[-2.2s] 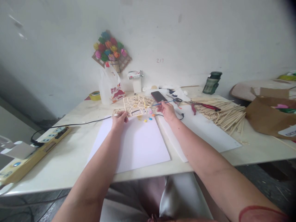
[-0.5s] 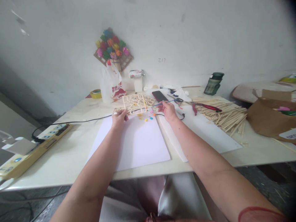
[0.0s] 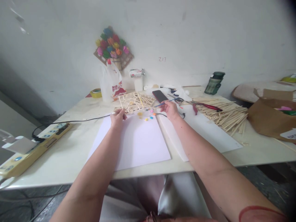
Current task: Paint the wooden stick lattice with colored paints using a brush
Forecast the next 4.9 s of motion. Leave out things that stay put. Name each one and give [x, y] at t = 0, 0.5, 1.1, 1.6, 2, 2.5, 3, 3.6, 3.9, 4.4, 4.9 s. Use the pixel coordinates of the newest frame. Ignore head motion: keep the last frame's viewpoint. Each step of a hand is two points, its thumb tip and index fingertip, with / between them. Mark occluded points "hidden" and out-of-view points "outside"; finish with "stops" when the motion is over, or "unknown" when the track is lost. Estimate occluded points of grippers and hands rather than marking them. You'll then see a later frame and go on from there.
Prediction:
blue paintbrush: [165, 103] [159, 107] [162, 105] [162, 103] [162, 103] [161, 101] [158, 103] [156, 106] [156, 106] [159, 103] [165, 100]
right hand: [163, 101]/[162, 103] [157, 106]/[157, 107] [161, 103]/[160, 105] [163, 102]/[161, 103] [162, 101]/[161, 102] [158, 100]/[158, 102] [153, 104]/[151, 107] [151, 107]/[148, 107] [151, 107]/[148, 108] [153, 104]/[152, 106] [163, 97]/[161, 100]

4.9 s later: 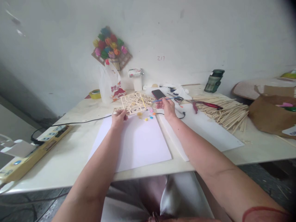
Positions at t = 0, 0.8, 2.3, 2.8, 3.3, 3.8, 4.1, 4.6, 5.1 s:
right hand: [162, 96]/[161, 100] [161, 98]/[160, 101] [158, 98]/[157, 102] [159, 98]/[158, 102] [158, 98]/[158, 103] [158, 100]/[158, 103] [157, 100]/[158, 103] [155, 99]/[156, 103] [158, 99]/[157, 102]

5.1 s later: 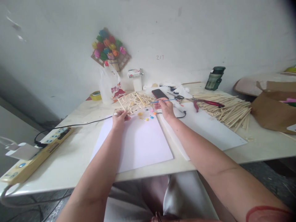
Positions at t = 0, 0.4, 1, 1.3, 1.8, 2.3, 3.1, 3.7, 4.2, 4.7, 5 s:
blue paintbrush: [162, 101] [160, 102] [160, 103] [160, 103] [160, 102] [160, 102] [161, 102] [158, 104] [155, 108] stops
right hand: [158, 98]/[157, 101] [155, 101]/[154, 103] [154, 101]/[155, 103] [154, 101]/[154, 103] [154, 100]/[155, 103] [155, 100]/[155, 103] [156, 99]/[156, 102] [152, 103]/[151, 105] [150, 107]/[147, 108] stops

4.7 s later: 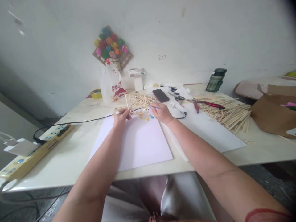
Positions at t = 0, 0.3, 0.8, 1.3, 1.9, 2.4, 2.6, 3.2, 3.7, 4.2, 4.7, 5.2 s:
blue paintbrush: [156, 107] [156, 107] [157, 106] [157, 105] [162, 102] [165, 99] [165, 100] [164, 100] [162, 100] [162, 101] [162, 101] [164, 100]
right hand: [151, 107]/[148, 108] [152, 106]/[148, 107] [152, 105]/[148, 106] [153, 105]/[150, 106] [157, 101]/[156, 105] [162, 96]/[161, 100] [161, 96]/[160, 101] [161, 96]/[159, 101] [158, 98]/[157, 103] [156, 100]/[156, 104] [159, 99]/[158, 101] [161, 96]/[160, 101]

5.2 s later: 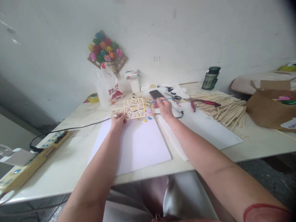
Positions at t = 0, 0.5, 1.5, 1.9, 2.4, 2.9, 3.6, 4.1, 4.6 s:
blue paintbrush: [160, 101] [161, 100] [162, 101] [162, 102] [163, 100] [163, 100] [164, 102] [158, 106] [156, 108]
right hand: [157, 97]/[156, 102] [158, 96]/[157, 101] [158, 98]/[157, 100] [159, 99]/[158, 102] [159, 97]/[158, 99] [158, 97]/[157, 100] [160, 98]/[160, 101] [154, 103]/[156, 106] [154, 107]/[154, 109]

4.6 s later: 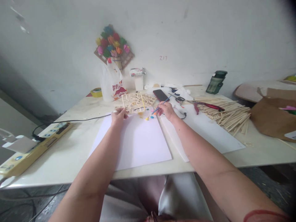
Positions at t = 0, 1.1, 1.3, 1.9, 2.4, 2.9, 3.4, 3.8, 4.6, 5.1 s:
wooden stick lattice: [133, 103] [133, 103] [133, 103] [128, 100] stops
right hand: [158, 106]/[158, 108] [160, 101]/[160, 104] [160, 100]/[161, 103] [160, 100]/[159, 102] [157, 100]/[156, 100] [156, 100]/[155, 102] [155, 99]/[153, 103] [154, 99]/[153, 103] [154, 100]/[153, 104] [157, 100]/[158, 103]

